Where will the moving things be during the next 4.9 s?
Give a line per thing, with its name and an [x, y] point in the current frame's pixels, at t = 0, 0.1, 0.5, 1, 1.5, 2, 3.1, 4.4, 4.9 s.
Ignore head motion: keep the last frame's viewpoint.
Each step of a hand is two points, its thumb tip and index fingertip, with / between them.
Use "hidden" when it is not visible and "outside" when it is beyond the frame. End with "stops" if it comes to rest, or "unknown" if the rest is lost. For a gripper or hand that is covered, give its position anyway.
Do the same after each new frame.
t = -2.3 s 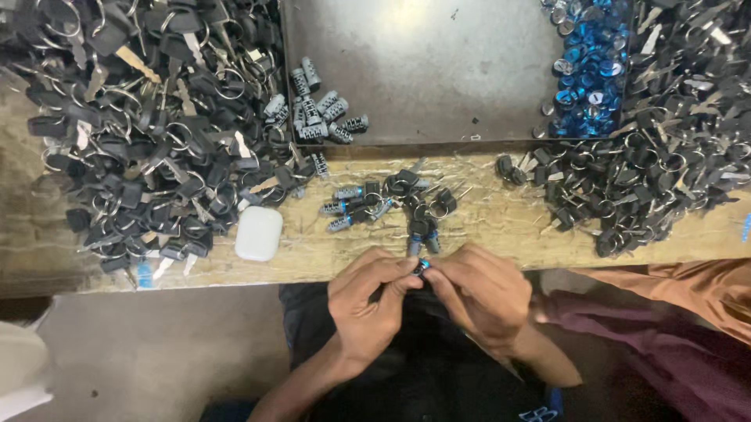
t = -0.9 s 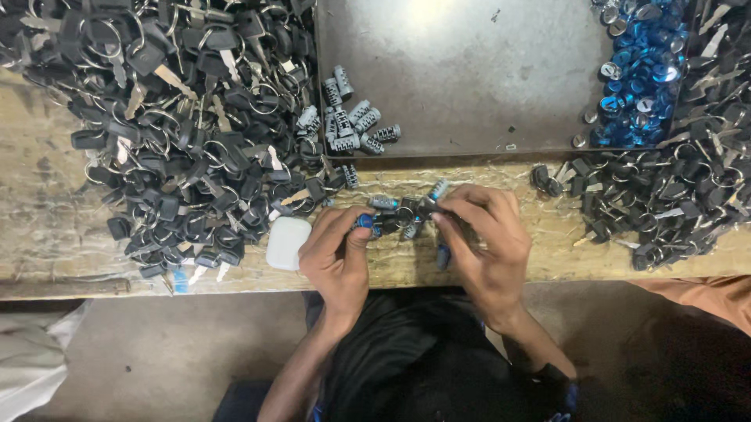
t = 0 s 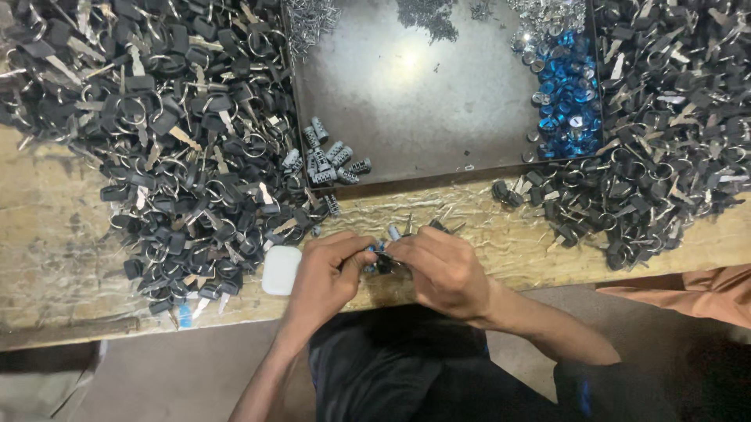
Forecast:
grey lock cylinder with blue cap: [375, 247] [378, 251] [391, 247] hidden hidden hidden hidden hidden hidden
left hand: [365, 258]/[374, 243] [360, 261]/[373, 240] [381, 259]/[388, 234] [373, 242]/[370, 227] [354, 222]/[352, 213] [339, 212]/[338, 204] [376, 246]/[374, 242] [409, 276]/[404, 274] [394, 272]/[396, 274]
right hand: [418, 259]/[395, 246] [413, 256]/[394, 244] [409, 242]/[399, 229] [526, 41]/[526, 36] [493, 43]/[495, 38] [488, 27]/[491, 20] [403, 58]/[400, 49] [420, 279]/[424, 272] [505, 127]/[504, 122]

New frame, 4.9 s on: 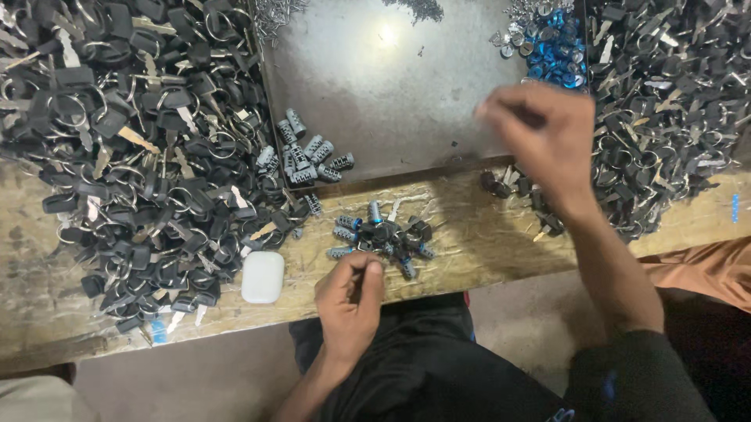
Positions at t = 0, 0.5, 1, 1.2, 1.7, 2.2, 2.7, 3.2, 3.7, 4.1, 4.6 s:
grey lock cylinder: [343, 161] [343, 161] [343, 161] [343, 161] [343, 161] [343, 161] [343, 161] [343, 161] [393, 223] [429, 268] [425, 273]
left hand: [378, 265]/[381, 266] [366, 269]/[367, 270] [349, 255]/[352, 254] [344, 255]/[352, 254] [395, 262]/[405, 261] [387, 267]/[395, 265] [392, 267]/[400, 266] [367, 259]/[370, 262] [351, 253]/[361, 255] [402, 265]/[416, 275] [404, 267]/[407, 273]
right hand: [490, 112]/[488, 106] [511, 33]/[508, 26] [500, 24]/[495, 18] [472, 116]/[474, 109] [409, 272]/[419, 269] [402, 268]/[409, 262] [401, 274]/[396, 259] [399, 152]/[388, 132] [422, 135]/[405, 111] [438, 271]/[442, 259] [423, 282]/[425, 261]

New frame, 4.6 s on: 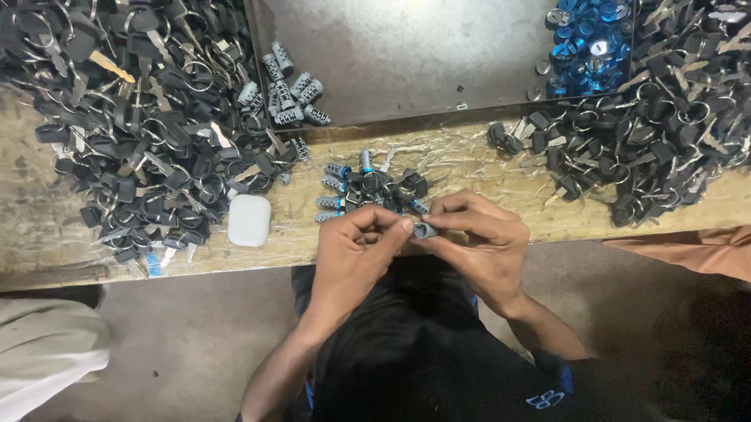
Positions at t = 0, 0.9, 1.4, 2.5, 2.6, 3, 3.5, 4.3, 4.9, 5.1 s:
bunch of black keys with lock cylinders: [373, 190] [373, 190] [373, 190] [373, 190] [373, 190] [373, 190] [384, 192] [405, 186] [387, 191] [390, 188]
grey lock cylinder: [422, 230] [378, 232] [337, 218] [420, 271] [414, 304] [425, 285] [370, 228] [382, 214] [366, 209] [371, 203]
blue lock cap: hidden hidden [520, 74] [423, 265] [418, 293] [426, 281] [373, 227] [384, 213] [369, 203] [372, 200]
left hand: [406, 224]/[410, 232] [371, 231]/[368, 220] [338, 221]/[328, 213] [416, 276]/[410, 272] [417, 292]/[408, 288] [428, 288]/[435, 282] [378, 230]/[373, 215] [384, 216]/[391, 206] [366, 209]/[372, 192] [357, 214]/[370, 191]
right hand: [426, 241]/[429, 219] [467, 191]/[473, 173] [525, 89]/[528, 82] [426, 271]/[429, 261] [421, 296]/[423, 279] [417, 296]/[425, 285] [438, 200]/[443, 176] [451, 213]/[455, 180] [424, 230]/[394, 205] [419, 219]/[391, 197]

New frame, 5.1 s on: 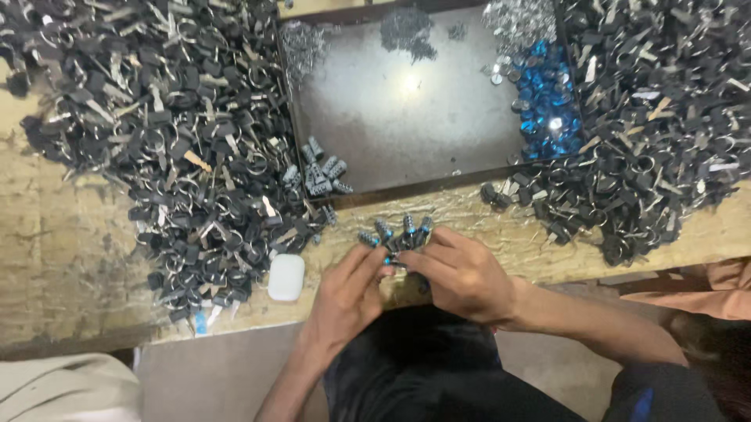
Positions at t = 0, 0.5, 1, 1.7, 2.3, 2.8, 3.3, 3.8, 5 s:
left hand: [374, 274]/[385, 252] [406, 261]/[410, 255] [423, 274]/[426, 253] [424, 273]/[424, 268] [370, 259]/[367, 255] [358, 270]/[363, 268] [425, 272]/[423, 273] [414, 278]/[409, 276] [355, 271]/[359, 268]
right hand: [430, 274]/[403, 255] [431, 251]/[410, 231] [500, 122]/[491, 116] [475, 211]/[472, 203] [453, 109]/[445, 97] [463, 99]/[465, 96] [442, 263]/[443, 262] [424, 275]/[431, 271] [479, 79]/[485, 76]

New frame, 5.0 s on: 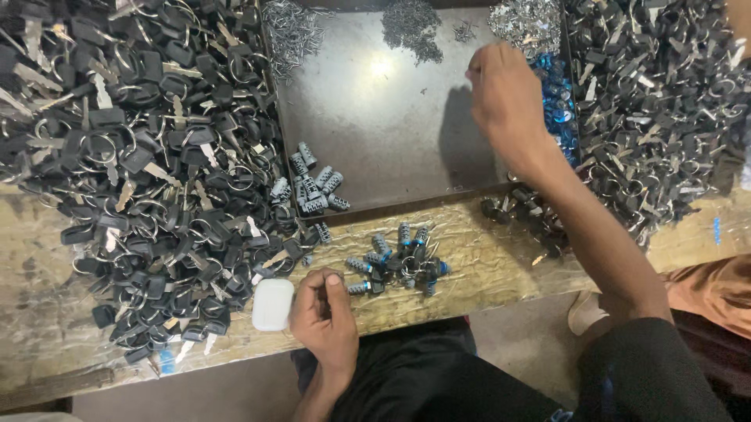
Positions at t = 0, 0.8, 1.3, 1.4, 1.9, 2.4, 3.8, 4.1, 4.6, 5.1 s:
grey lock cylinder: hidden hidden hidden hidden hidden hidden [406, 306] [384, 307] [328, 287] [335, 293]
left hand: [333, 277]/[337, 273] [390, 290]/[399, 287] [391, 285]/[397, 283] [392, 285]/[398, 283] [367, 270]/[369, 273] [362, 268]/[373, 276] [405, 309]/[396, 301] [374, 300]/[373, 292] [327, 289]/[324, 282] [335, 292]/[329, 285]
right hand: [469, 78]/[475, 74] [402, 292]/[414, 291] [400, 290]/[399, 275] [401, 290]/[398, 277] [348, 157]/[350, 143] [416, 198]/[407, 175] [416, 306]/[409, 286] [401, 319]/[411, 293] [494, 87]/[499, 83] [498, 125]/[503, 120]

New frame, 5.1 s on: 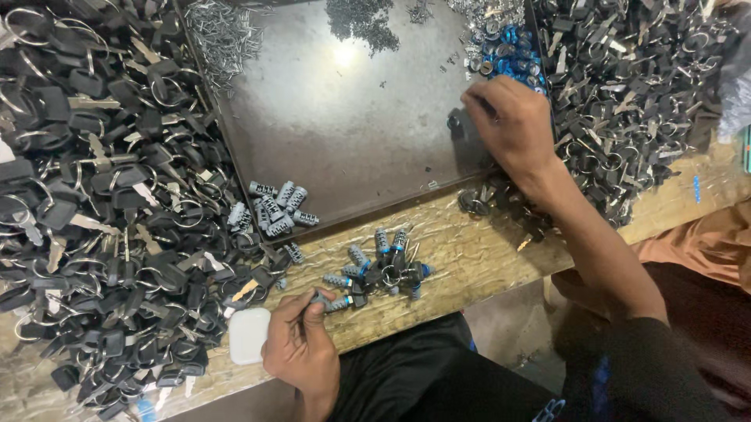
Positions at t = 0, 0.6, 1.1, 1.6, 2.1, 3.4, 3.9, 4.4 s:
bunch of black keys with lock cylinders: [383, 270] [383, 270] [383, 270] [383, 270] [383, 270] [386, 276] [374, 276] [365, 273]
grey lock cylinder: [318, 300] [314, 300] [312, 294] [404, 330] [411, 333] [367, 280] [348, 281] hidden
blue lock cap: [454, 122] [446, 124] [437, 119] [405, 327] [411, 330] [367, 277] [349, 277] hidden
left hand: [318, 299]/[310, 293] [312, 300]/[305, 293] [311, 291]/[304, 285] [399, 333]/[395, 330] [412, 338]/[418, 326] [371, 283]/[373, 270] [354, 285]/[352, 267] [361, 292]/[365, 275]
right hand: [466, 102]/[470, 96] [444, 126]/[451, 119] [443, 129]/[443, 119] [411, 328]/[409, 313] [401, 343]/[411, 330] [420, 270]/[424, 272] [384, 270]/[392, 264] [374, 279]/[379, 271]

